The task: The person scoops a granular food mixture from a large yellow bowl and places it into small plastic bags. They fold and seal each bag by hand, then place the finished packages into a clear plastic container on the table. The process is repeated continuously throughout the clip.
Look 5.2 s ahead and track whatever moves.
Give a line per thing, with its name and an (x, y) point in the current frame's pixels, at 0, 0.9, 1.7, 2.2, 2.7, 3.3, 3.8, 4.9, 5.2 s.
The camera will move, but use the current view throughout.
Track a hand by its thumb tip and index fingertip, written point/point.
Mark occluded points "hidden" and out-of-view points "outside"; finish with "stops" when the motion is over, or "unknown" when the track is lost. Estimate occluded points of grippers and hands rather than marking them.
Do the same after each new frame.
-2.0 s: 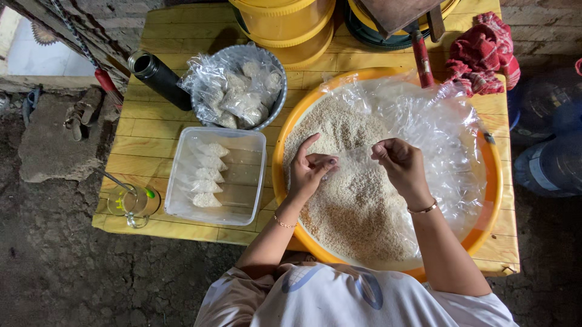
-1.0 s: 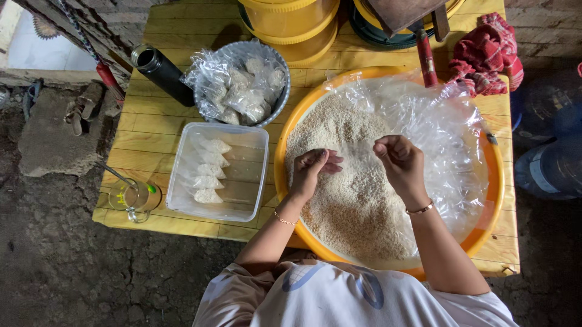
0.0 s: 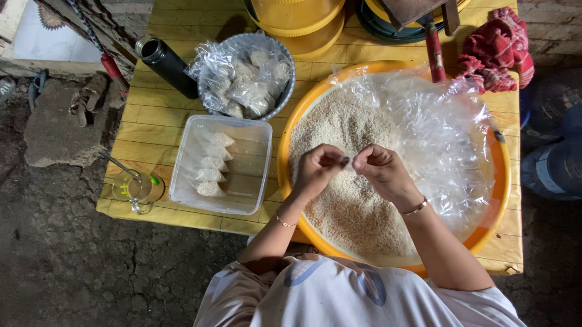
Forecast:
small clear plastic bag of grains: (350, 169) (317, 167) (370, 169) (381, 168) (367, 165) (338, 156) (355, 161) (362, 158) (356, 162)
left hand: (346, 163)/(342, 160) (316, 156)/(318, 150) (357, 173)/(361, 175) (368, 178)/(371, 173) (359, 176)/(365, 165) (332, 152)/(336, 141) (345, 164)/(354, 154) (356, 157)/(362, 156) (348, 154)/(353, 156)
right hand: (359, 164)/(359, 162) (313, 189)/(318, 181) (406, 134)/(404, 145) (411, 137)/(402, 147) (403, 139)/(397, 155) (338, 169)/(349, 166) (372, 141)/(375, 164) (419, 124)/(408, 145) (367, 174)/(365, 155)

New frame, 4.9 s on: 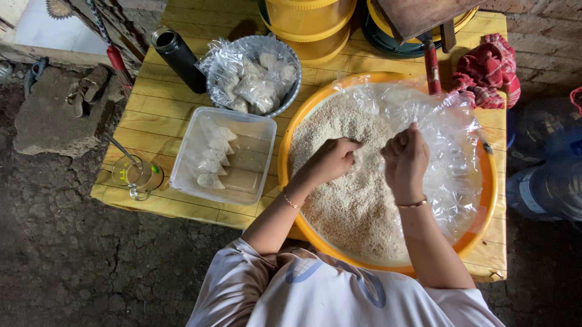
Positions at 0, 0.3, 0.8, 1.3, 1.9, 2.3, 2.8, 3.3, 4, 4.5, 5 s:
small clear plastic bag of grains: (361, 158) (356, 161) (357, 162) (320, 163) (242, 142) (240, 137) stops
small clear plastic bag of grains: hidden hidden hidden hidden hidden hidden hidden (354, 82) (342, 79) (372, 106) (372, 114)
left hand: (356, 156)/(362, 155) (348, 154)/(353, 156) (349, 157)/(346, 149) (326, 149)/(323, 146) (237, 132)/(235, 127) (227, 122)/(225, 117) (311, 111)/(306, 98) (338, 123)/(339, 117) (333, 121)/(334, 115) (335, 131)/(334, 119) (351, 152)/(356, 142)
right hand: (417, 127)/(406, 146) (366, 170)/(366, 152) (367, 159)/(369, 154) (371, 157)/(377, 144) (372, 157)/(376, 143) (374, 155)/(378, 140) (447, 130)/(452, 125) (369, 140)/(374, 130) (343, 83)/(347, 80) (393, 113)/(388, 114) (386, 129)/(391, 122)

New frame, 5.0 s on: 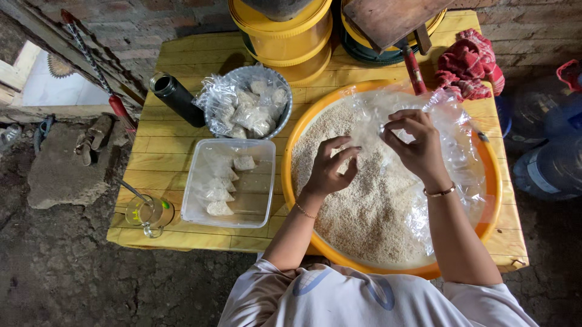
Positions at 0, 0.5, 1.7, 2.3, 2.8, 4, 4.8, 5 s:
small clear plastic bag of grains: (367, 123) (356, 125) (329, 151) (351, 157) (367, 154) (326, 148) (337, 159) (351, 159)
left hand: (354, 161)/(356, 151) (350, 150)/(348, 146) (319, 153)/(324, 149) (347, 159)/(346, 153) (356, 165)/(358, 155) (320, 148)/(319, 133) (335, 160)/(335, 146) (346, 164)/(347, 149)
right hand: (383, 134)/(387, 127) (364, 144)/(374, 129) (323, 182)/(320, 171) (382, 128)/(378, 147) (397, 125)/(389, 135) (357, 133)/(351, 145) (373, 126)/(373, 145) (389, 110)/(388, 127)

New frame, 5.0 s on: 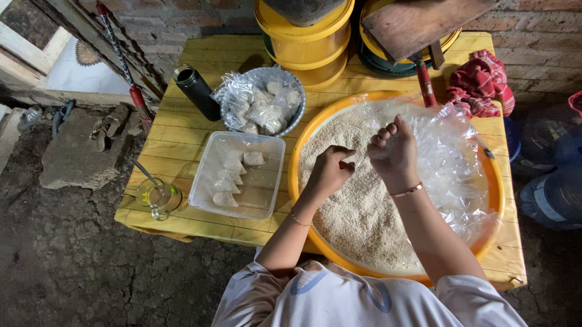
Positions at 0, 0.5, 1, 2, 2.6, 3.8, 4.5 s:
small clear plastic bag of grains: (358, 159) (352, 155) (340, 167) (338, 166) (314, 178) (253, 165) (256, 167)
left hand: (352, 165)/(354, 151) (345, 163)/(345, 148) (334, 165)/(336, 152) (330, 158)/(324, 155) (312, 165)/(319, 162) (237, 145)/(245, 146) (357, 102)/(351, 91)
right hand: (399, 117)/(396, 132) (373, 116)/(372, 133) (377, 121)/(381, 142) (345, 160)/(348, 155) (355, 163)/(361, 161) (366, 159)/(368, 156) (378, 160)/(380, 157)

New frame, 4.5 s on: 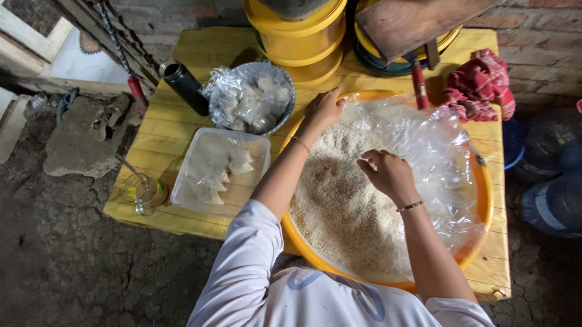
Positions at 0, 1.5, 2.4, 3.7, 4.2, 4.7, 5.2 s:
small clear plastic bag of grains: (349, 100) (312, 169) (360, 169) (329, 159) (321, 160) (328, 160) (343, 169)
left hand: (343, 101)/(338, 90) (303, 158)/(306, 155) (348, 171)/(350, 174) (323, 160)/(328, 153) (320, 156)/(325, 146) (324, 157)/(330, 146) (340, 165)/(345, 156)
right hand: (360, 162)/(364, 159) (315, 186)/(328, 179) (387, 141)/(384, 150) (360, 125)/(355, 139) (314, 207)/(320, 194) (334, 185)/(342, 198) (380, 110)/(378, 137)

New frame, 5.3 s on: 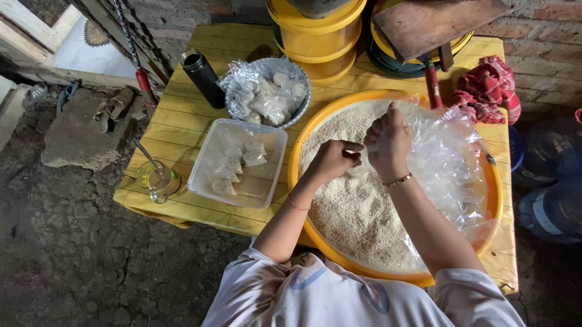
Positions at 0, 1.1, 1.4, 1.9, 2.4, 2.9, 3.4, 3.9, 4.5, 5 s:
small clear plastic bag of grains: (360, 165) (356, 165) (353, 167) (335, 146) (268, 152) (252, 164) stops
left hand: (358, 159)/(362, 150) (349, 161)/(361, 149) (352, 166)/(356, 158) (343, 147)/(344, 142) (268, 139)/(270, 135) (243, 152)/(245, 150) (235, 149)/(232, 144) (362, 131)/(356, 130) (375, 97)/(381, 94) (372, 111)/(369, 112)
right hand: (394, 104)/(390, 128) (389, 110)/(388, 133) (398, 127)/(402, 150) (386, 138)/(390, 158) (382, 144)/(387, 163) (379, 144)/(384, 162) (377, 144)/(382, 164) (365, 161)/(374, 168) (367, 165)/(369, 161) (382, 150)/(384, 149)

